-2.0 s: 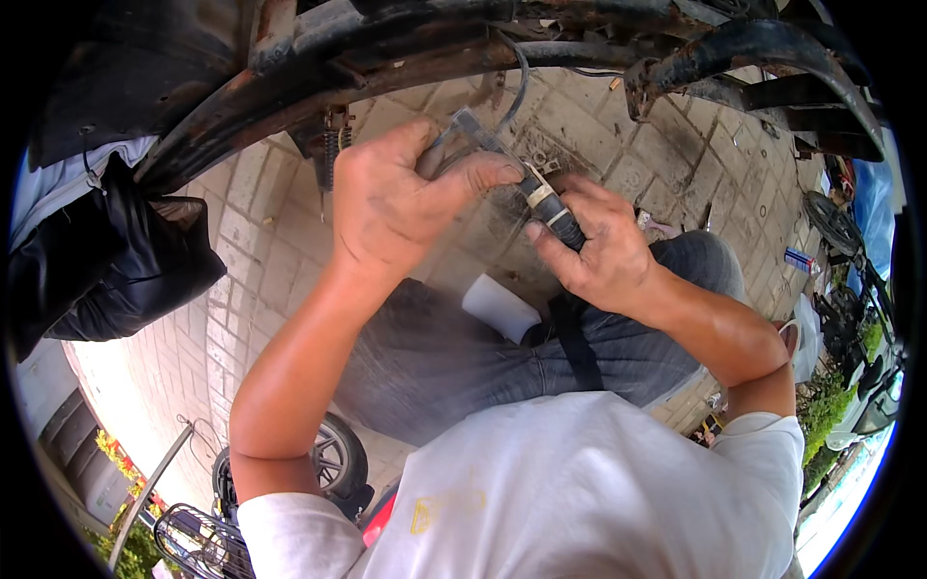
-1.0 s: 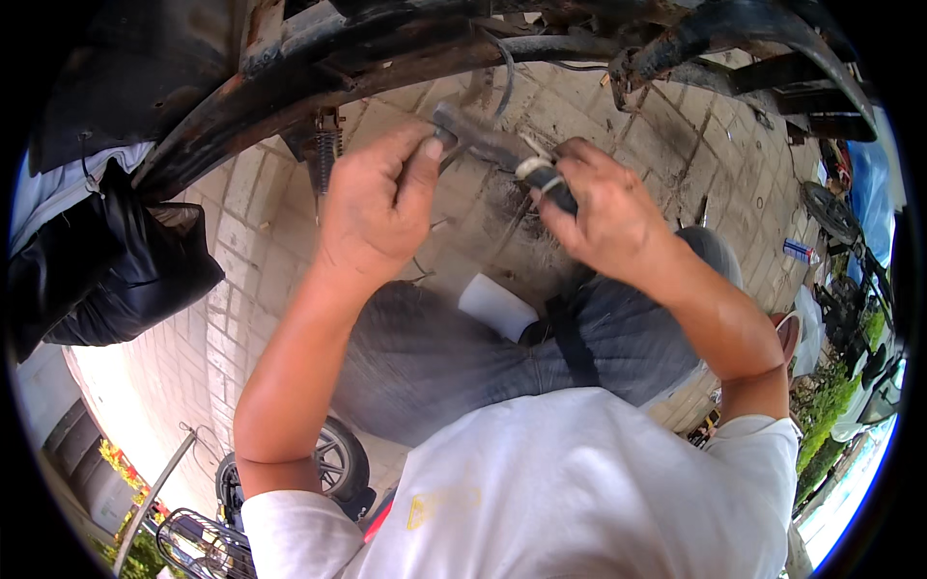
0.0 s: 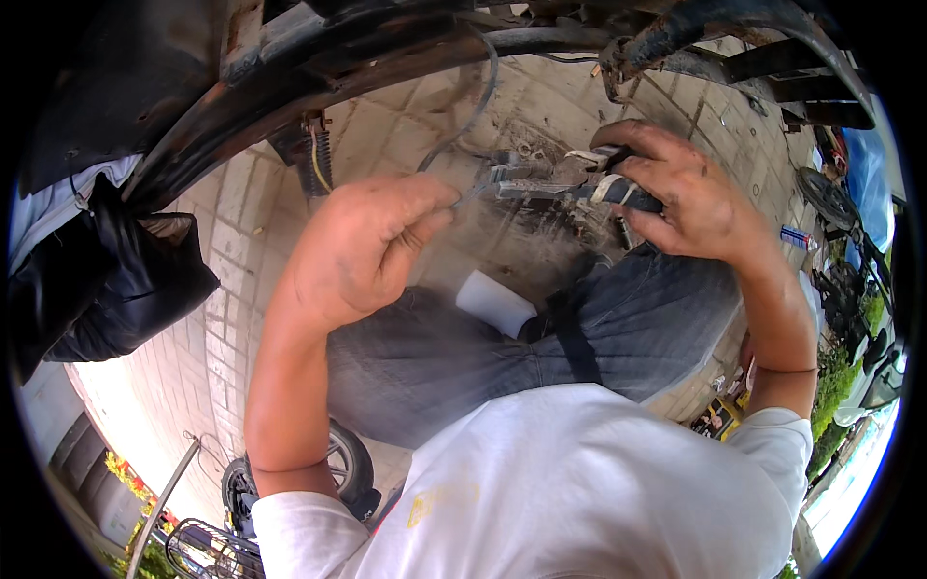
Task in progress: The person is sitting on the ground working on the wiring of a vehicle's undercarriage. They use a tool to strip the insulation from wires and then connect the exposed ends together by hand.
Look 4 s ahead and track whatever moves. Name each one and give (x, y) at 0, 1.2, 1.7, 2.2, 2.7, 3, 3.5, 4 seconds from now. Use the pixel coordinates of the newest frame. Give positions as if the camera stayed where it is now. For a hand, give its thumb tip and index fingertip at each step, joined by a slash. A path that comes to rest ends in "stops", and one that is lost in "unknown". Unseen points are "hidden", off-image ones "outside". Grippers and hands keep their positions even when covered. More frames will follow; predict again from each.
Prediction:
pliers with taped black handles: (572, 182) (685, 246) (784, 189) (622, 235) (605, 245) (613, 264) (711, 184) (585, 219)
grey cable with green, yellow and blue wires: (461, 200) (458, 220) (464, 243) (389, 207) (387, 208) (397, 219) (390, 193) (388, 201)
left hand: (432, 216)/(438, 201) (515, 313)/(538, 296) (423, 280)/(441, 250) (460, 289)/(481, 256) (452, 289)/(475, 258) (463, 297)/(483, 273) (443, 272)/(462, 240) (442, 276)/(459, 254)
right hand: (633, 212)/(622, 177) (749, 246)/(758, 212) (784, 201)/(792, 184) (685, 260)/(672, 223) (682, 270)/(669, 226) (672, 290)/(674, 253) (733, 209)/(730, 183) (662, 227)/(646, 192)

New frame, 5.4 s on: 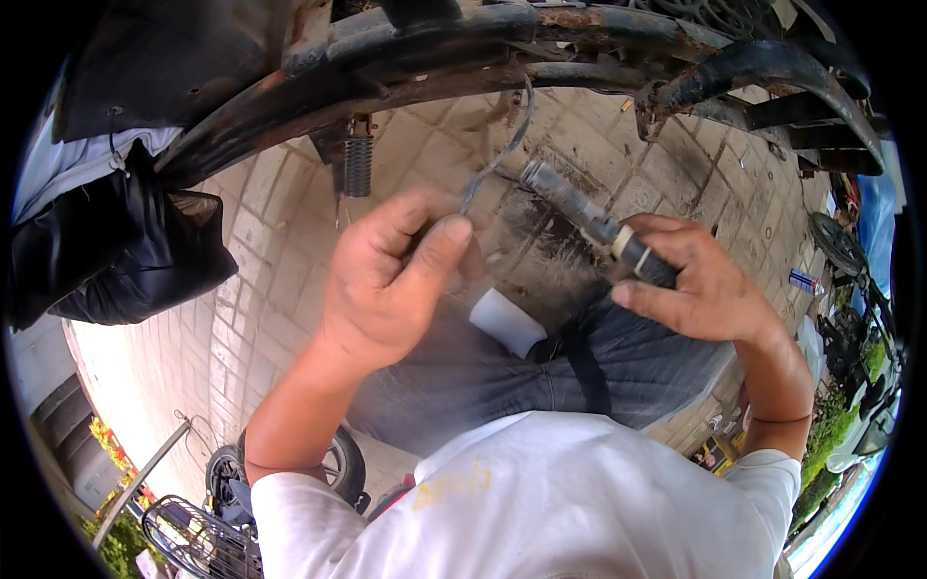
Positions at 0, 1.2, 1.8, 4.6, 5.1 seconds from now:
pliers with taped black handles: (601, 229) (552, 209) (548, 205) hidden hidden
grey cable with green, yellow and blue wires: (469, 200) (461, 180) (441, 182) (478, 180) (427, 221)
left hand: (466, 223)/(473, 225) (514, 236)/(454, 214) (496, 207)/(421, 220) (454, 191)/(459, 204) (374, 148)/(412, 178)
right hand: (628, 295)/(639, 276) (562, 272)/(566, 255) (543, 271)/(551, 254) (812, 283)/(786, 177) (426, 258)/(430, 249)

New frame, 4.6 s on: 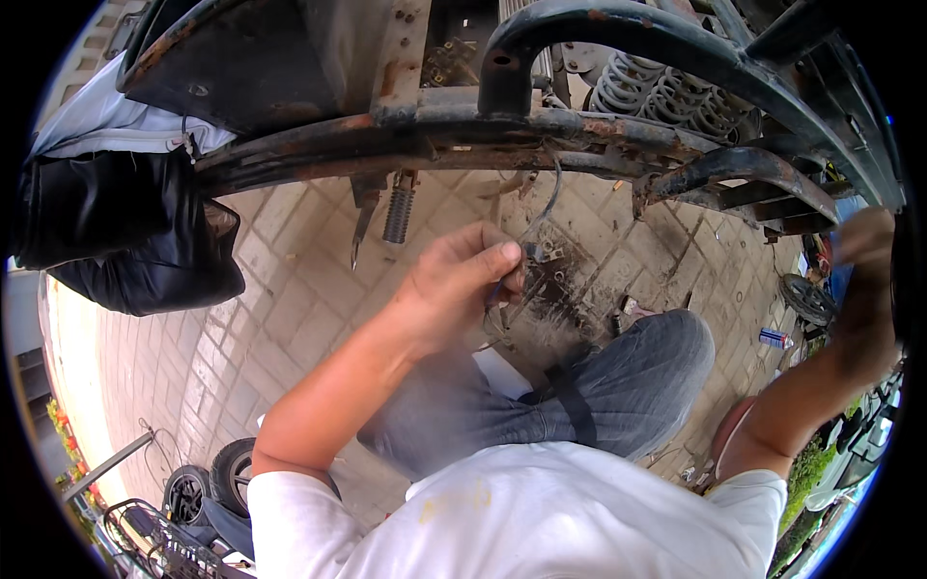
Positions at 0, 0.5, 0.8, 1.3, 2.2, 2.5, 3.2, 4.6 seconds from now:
grey cable with green, yellow and blue wires: (527, 240) (477, 267) (494, 261) (527, 261) (554, 205) (549, 215) (477, 305) (516, 283)
left hand: (509, 246)/(508, 257) (444, 201)/(471, 231) (471, 219)/(498, 249) (398, 210)/(416, 196) (460, 334)/(457, 305) (282, 308)/(285, 301) (231, 166)/(240, 166) (463, 227)/(494, 219)
right hand: (750, 299)/(738, 244) (472, 298)/(473, 291) (485, 292)/(482, 294) (531, 261)/(518, 269) (553, 205)/(542, 198) (538, 210)/(541, 211) (488, 318)/(488, 306) (521, 290)/(503, 283)

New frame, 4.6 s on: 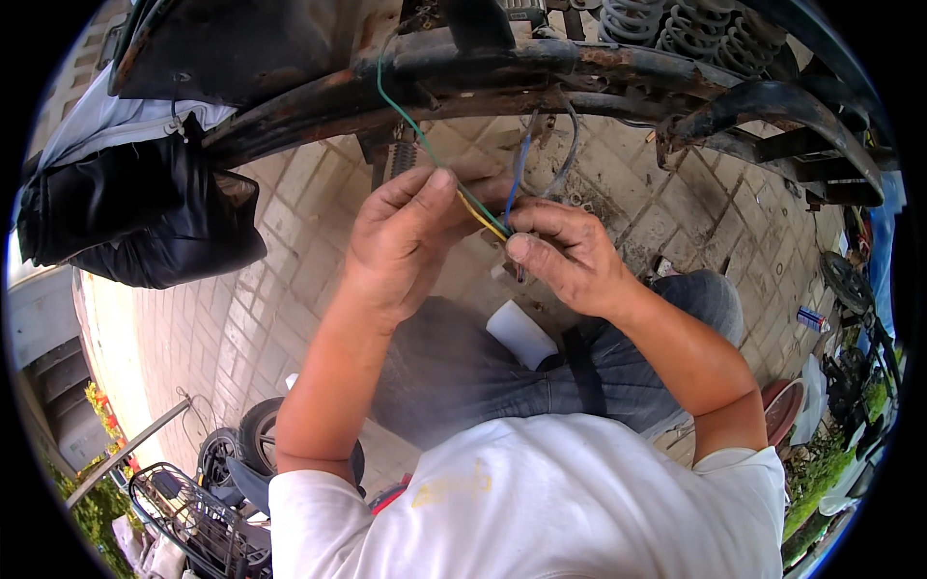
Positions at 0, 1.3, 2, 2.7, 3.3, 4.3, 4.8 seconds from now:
grey cable with green, yellow and blue wires: (505, 234) (521, 215) (495, 241) (492, 244) (523, 240) (515, 237) (503, 199)
left hand: (438, 176)/(479, 166) (460, 194)/(460, 165) (470, 186)/(476, 180) (464, 204)/(480, 170) (513, 272)/(514, 275) (505, 261)/(502, 264) (493, 233)/(498, 244)
right hand: (512, 243)/(495, 236) (510, 230)/(511, 215) (494, 265)/(497, 255) (493, 275)/(488, 264) (617, 194)/(559, 140) (602, 158)/(574, 146) unknown

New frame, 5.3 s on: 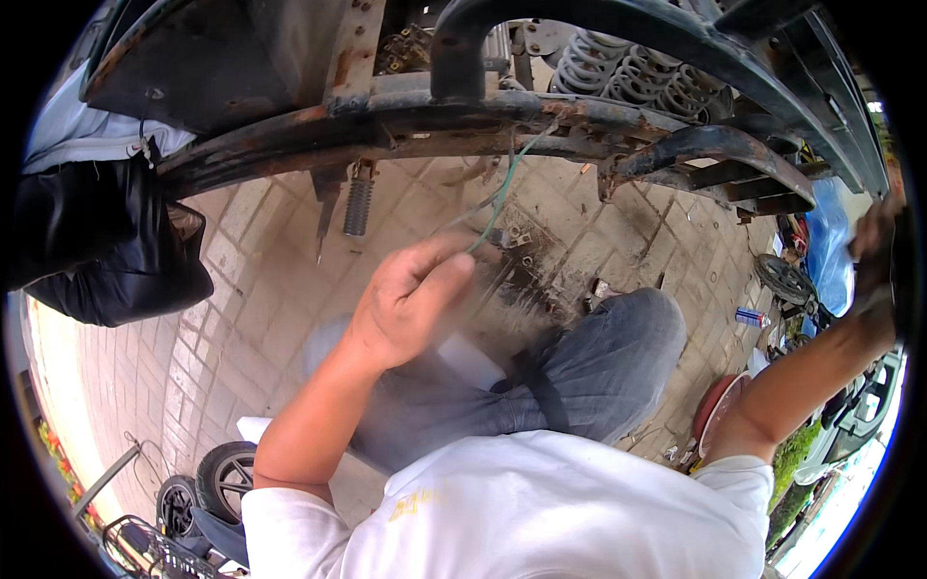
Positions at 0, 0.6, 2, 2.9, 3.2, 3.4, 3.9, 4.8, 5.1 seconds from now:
pliers with taped black handles: (736, 159) (530, 262) (535, 244) (737, 302) (780, 318) (674, 223) (508, 246) (509, 244) (498, 242)
grey cable with green, yellow and blue wires: (475, 243) (480, 242) (482, 282) (384, 281) (372, 281) (401, 267) (475, 225) (459, 259) (472, 232)
left hand: (465, 259)/(487, 259) (476, 262)/(484, 259) (473, 306)/(472, 296) (331, 309)/(338, 245) (344, 298)/(357, 247) (386, 250)/(396, 231) (429, 225)/(414, 196) (453, 242)/(452, 229) (451, 252)/(457, 237)
right hand: (878, 323)/(852, 268) (554, 326)/(534, 293) (522, 319)/(521, 266) (863, 302)/(855, 296) (801, 346)/(783, 328) (658, 297)/(640, 280) (548, 301)/(550, 266) (527, 297)/(534, 275) (533, 290)/(533, 248)

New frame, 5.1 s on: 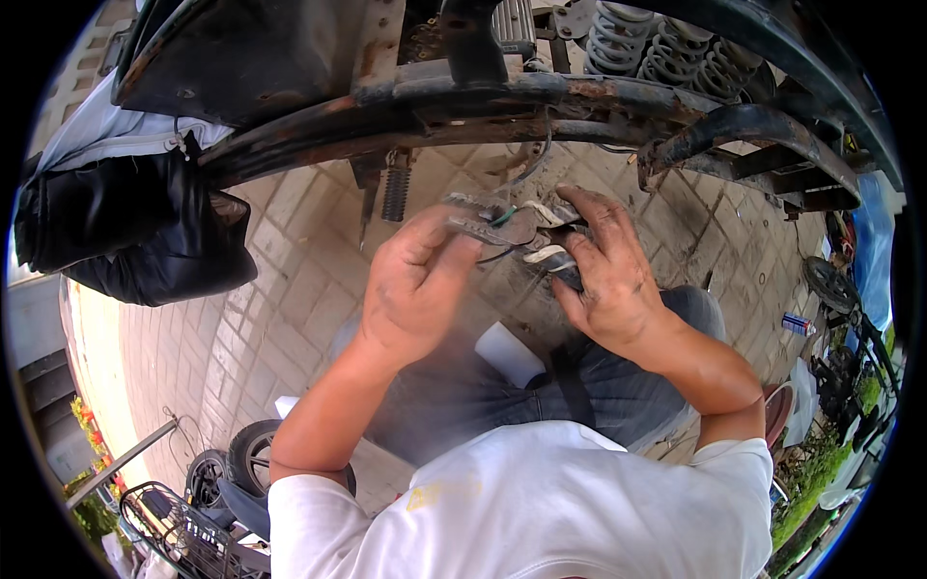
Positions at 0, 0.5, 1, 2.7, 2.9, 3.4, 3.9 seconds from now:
pliers with taped black handles: (527, 232) (530, 238) (572, 195) (538, 228) (539, 222) (532, 235) (539, 250)
grey cable with green, yellow and blue wires: (495, 220) (507, 216) (487, 192) (493, 213) (493, 213) (516, 221) (521, 236)
left hand: (473, 240)/(481, 225) (520, 267)/(506, 231) (495, 219)/(457, 223) (535, 241)/(462, 232) (532, 239)/(465, 232) (477, 232)/(485, 239) (543, 295)/(536, 246)
right hand: (563, 282)/(562, 237) (557, 286)/(554, 252) (575, 263)/(562, 235) (532, 315)/(533, 307) (530, 307)/(530, 292) (547, 265)/(548, 236) (552, 280)/(548, 254)

